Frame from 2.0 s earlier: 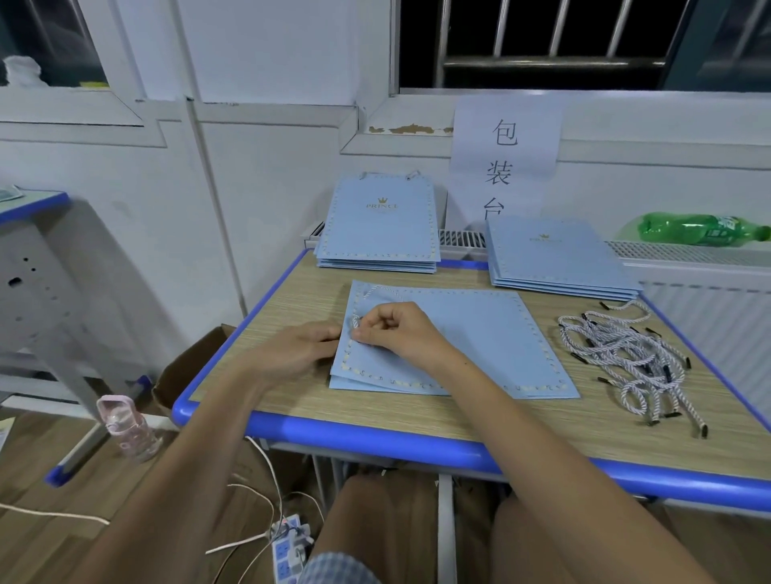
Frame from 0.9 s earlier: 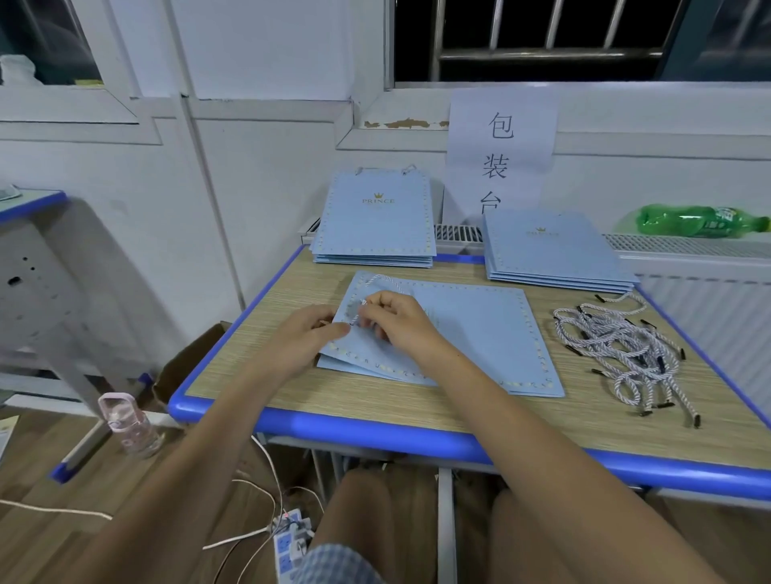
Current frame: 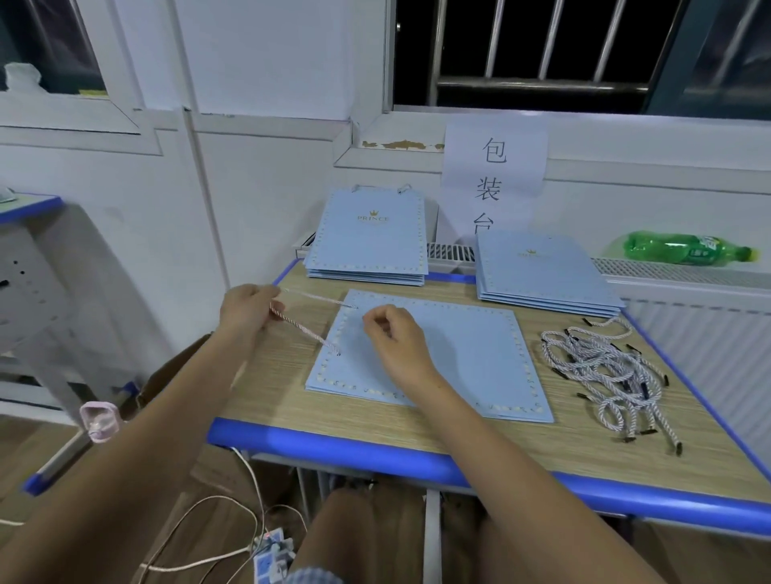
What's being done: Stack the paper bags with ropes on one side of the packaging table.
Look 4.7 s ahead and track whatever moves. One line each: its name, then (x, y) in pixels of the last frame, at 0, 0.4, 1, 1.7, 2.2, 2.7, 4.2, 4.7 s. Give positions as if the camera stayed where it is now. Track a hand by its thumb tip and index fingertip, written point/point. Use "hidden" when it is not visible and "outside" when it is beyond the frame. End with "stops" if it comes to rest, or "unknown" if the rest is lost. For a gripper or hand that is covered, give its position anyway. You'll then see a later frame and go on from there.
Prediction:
light blue paper bag: (430, 355) (431, 356) (433, 357) (455, 284) (438, 409) (451, 410) (444, 399) (446, 399)
white twisted rope handle: (276, 307) (329, 343) (280, 318) (288, 301) (318, 290) (372, 308) (291, 337) (291, 337)
left hand: (278, 290)/(279, 297) (332, 300)/(336, 286) (357, 321)/(362, 300) (334, 248)/(346, 254) (336, 268)/(331, 272) (364, 296)/(366, 300) (363, 324)/(368, 336) (374, 327)/(384, 323)
right hand: (367, 318)/(360, 319) (343, 340)/(349, 310) (334, 394)/(350, 331) (408, 147)/(425, 165) (443, 314)/(454, 325) (490, 310)/(488, 319) (389, 317)/(379, 319) (389, 321)/(383, 317)

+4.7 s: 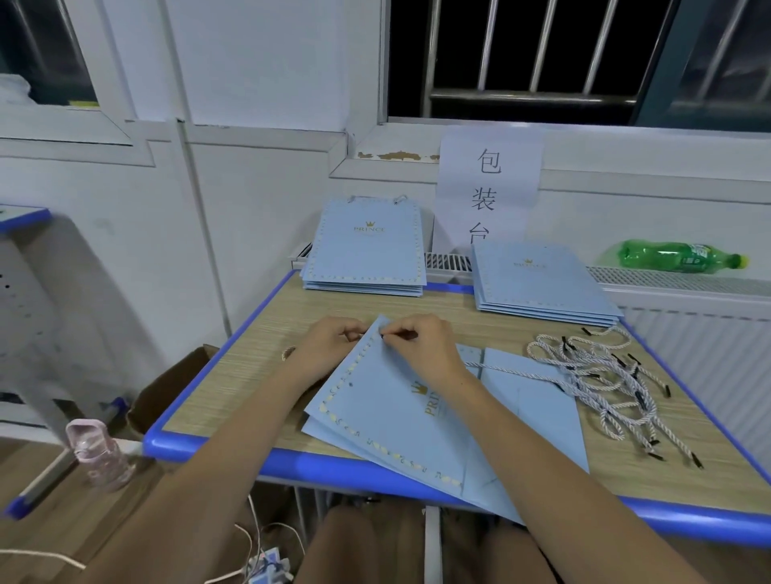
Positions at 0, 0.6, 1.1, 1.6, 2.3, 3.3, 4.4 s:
light blue paper bag: (448, 413) (447, 414) (447, 415) (446, 417) (425, 397) (425, 372) (439, 370)
white twisted rope handle: (488, 367) (485, 368) (484, 365) (483, 366) (450, 311) (391, 341) (366, 339)
left hand: (374, 341)/(384, 336) (374, 339)/(383, 346) (366, 338)/(367, 341) (372, 337)/(371, 344) (337, 327)/(351, 331) (337, 347)/(308, 364) (342, 360)/(330, 375)
right hand: (389, 334)/(382, 329) (391, 335)/(383, 330) (386, 339)/(391, 345) (384, 333)/(387, 347) (447, 314)/(445, 316) (401, 355)/(423, 326) (351, 355)/(342, 361)

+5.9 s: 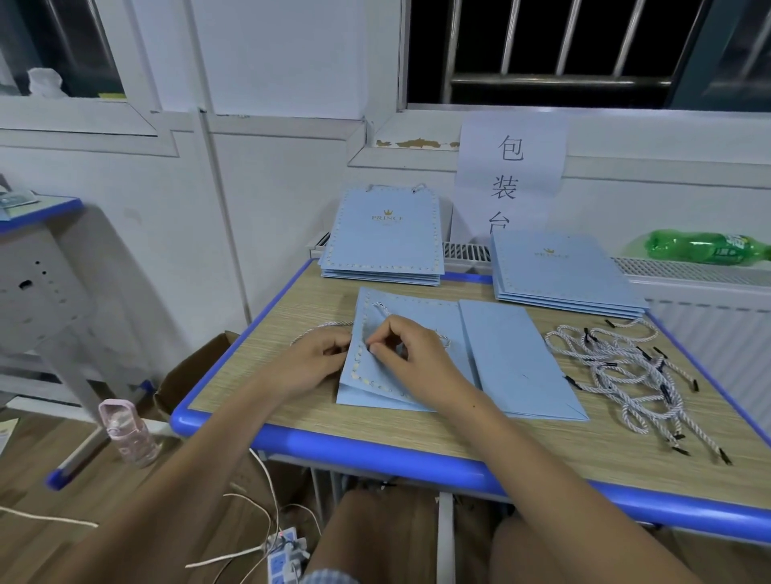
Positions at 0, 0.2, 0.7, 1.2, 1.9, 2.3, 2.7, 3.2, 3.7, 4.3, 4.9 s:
light blue paper bag: (455, 355) (450, 353) (456, 357) (461, 356) (461, 360) (463, 359) (463, 362) (463, 359) (465, 347) (465, 307) (449, 310)
white twisted rope handle: (307, 332) (307, 332) (307, 332) (307, 332) (307, 332) (316, 346) (303, 324) (303, 324) (305, 284) (307, 228) hidden
white twisted rope handle: (388, 315) (385, 313) (392, 317) (385, 324) (312, 320) (314, 314) (311, 315) (311, 315) (306, 263) (298, 191) hidden
left hand: (362, 351)/(379, 352) (357, 339)/(373, 341) (351, 339)/(360, 344) (371, 359)/(378, 327) (291, 319)/(279, 323) (308, 327)/(320, 307) (371, 320)/(379, 293) (371, 328)/(371, 301) (362, 319)/(362, 316) (305, 176)/(297, 170) (348, 248)/(378, 271)
right hand: (370, 343)/(366, 345) (369, 343)/(367, 343) (368, 344)/(371, 355) (382, 326)/(375, 343) (390, 322)/(377, 326) (366, 356)/(376, 322) (379, 327)/(380, 309) (363, 348)/(372, 314) (391, 371)/(413, 367) (454, 163)/(458, 164) (519, 280)/(542, 268)

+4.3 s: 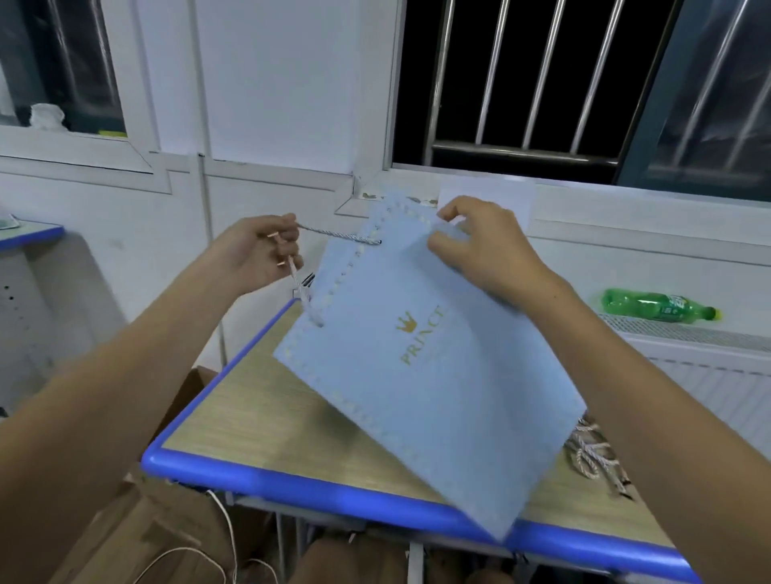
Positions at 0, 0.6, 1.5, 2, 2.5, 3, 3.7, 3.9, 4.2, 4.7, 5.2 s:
light blue paper bag: (436, 355) (422, 356) (393, 241) (448, 250) (396, 230) (366, 268) (372, 272) (376, 272) (370, 269) stops
light blue paper bag: (528, 317) (528, 317) (528, 317) (528, 317) (528, 317) (528, 317) (528, 317) (528, 317) (528, 317) (528, 312) (525, 283)
white twisted rope handle: (295, 275) hidden hidden (400, 285) hidden hidden hidden hidden hidden hidden hidden
left hand: (297, 228)/(291, 224) (332, 294)/(358, 316) (336, 228)/(345, 230) (369, 242)/(375, 246) (333, 234)/(337, 228) (321, 280)/(314, 289) (337, 290)/(329, 272) (353, 276)/(332, 260) (481, 318)/(468, 304) (490, 326)/(474, 312) (466, 302)/(450, 297)
right hand: (429, 230)/(432, 230) (486, 330)/(506, 321) (444, 237)/(447, 236) (516, 234)/(513, 234) (445, 253)/(450, 234) (405, 293)/(416, 278) (406, 298)/(422, 286) (424, 301)/(433, 285) (537, 330)/(553, 319) (562, 333)/(578, 351) (579, 309)/(601, 295)

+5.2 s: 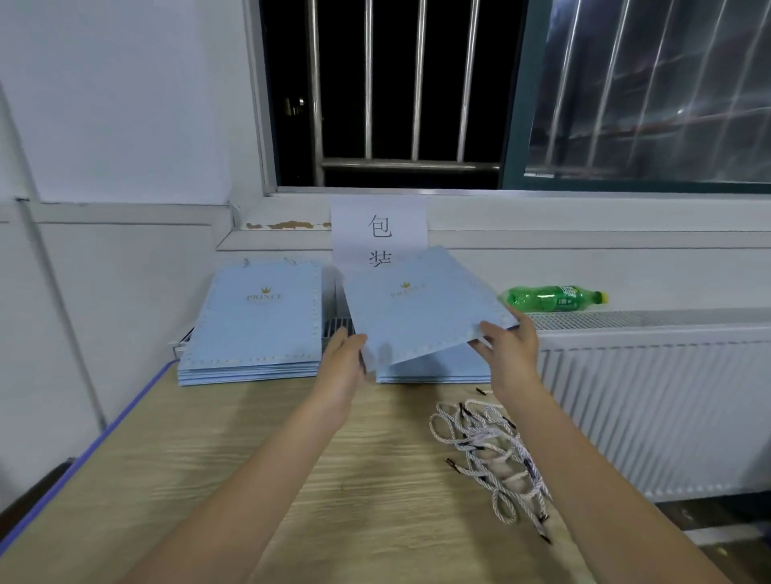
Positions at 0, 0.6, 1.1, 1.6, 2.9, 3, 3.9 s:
light blue paper bag: (422, 307) (330, 466) (308, 487) (308, 488) (329, 488) (325, 495) (336, 486)
white twisted rope handle: hidden hidden hidden hidden (358, 408) (324, 439) (351, 460)
left hand: (362, 339)/(349, 332) (221, 407)/(243, 397) (212, 456)/(208, 436) (210, 460)/(206, 435) (235, 441)/(219, 446) (235, 444)/(225, 451) (222, 440)/(242, 440)
right hand: (477, 328)/(496, 309) (427, 386)/(428, 370) (387, 418)/(390, 406) (476, 387)/(467, 386) (317, 340)/(309, 339) (287, 394)/(278, 393) (254, 422)/(237, 428)

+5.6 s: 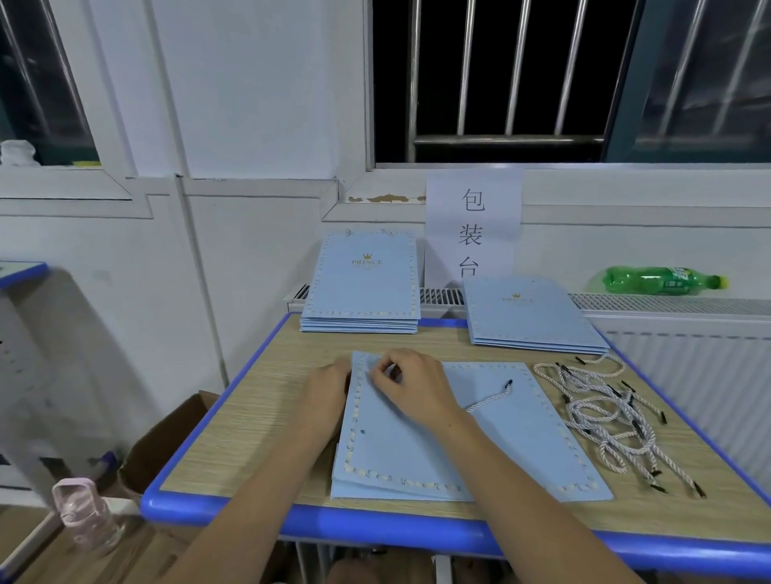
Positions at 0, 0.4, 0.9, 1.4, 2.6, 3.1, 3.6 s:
light blue paper bag: (458, 426) (453, 425) (452, 426) (453, 425) (433, 397) stops
white twisted rope handle: (472, 403) (470, 404) (420, 417) (418, 405) (398, 366) (402, 377) (385, 373)
left hand: (345, 370)/(353, 387) (358, 376)/(369, 376) (357, 369)/(357, 391) (352, 368)/(335, 386) (349, 379)/(355, 352) (334, 376)/(317, 403) (340, 385)/(317, 399)
right hand: (372, 366)/(378, 374) (367, 364)/(372, 372) (380, 352)/(375, 369) (375, 352)/(378, 375) (408, 366)/(406, 373) (423, 384)/(415, 381) (374, 380)/(367, 381)

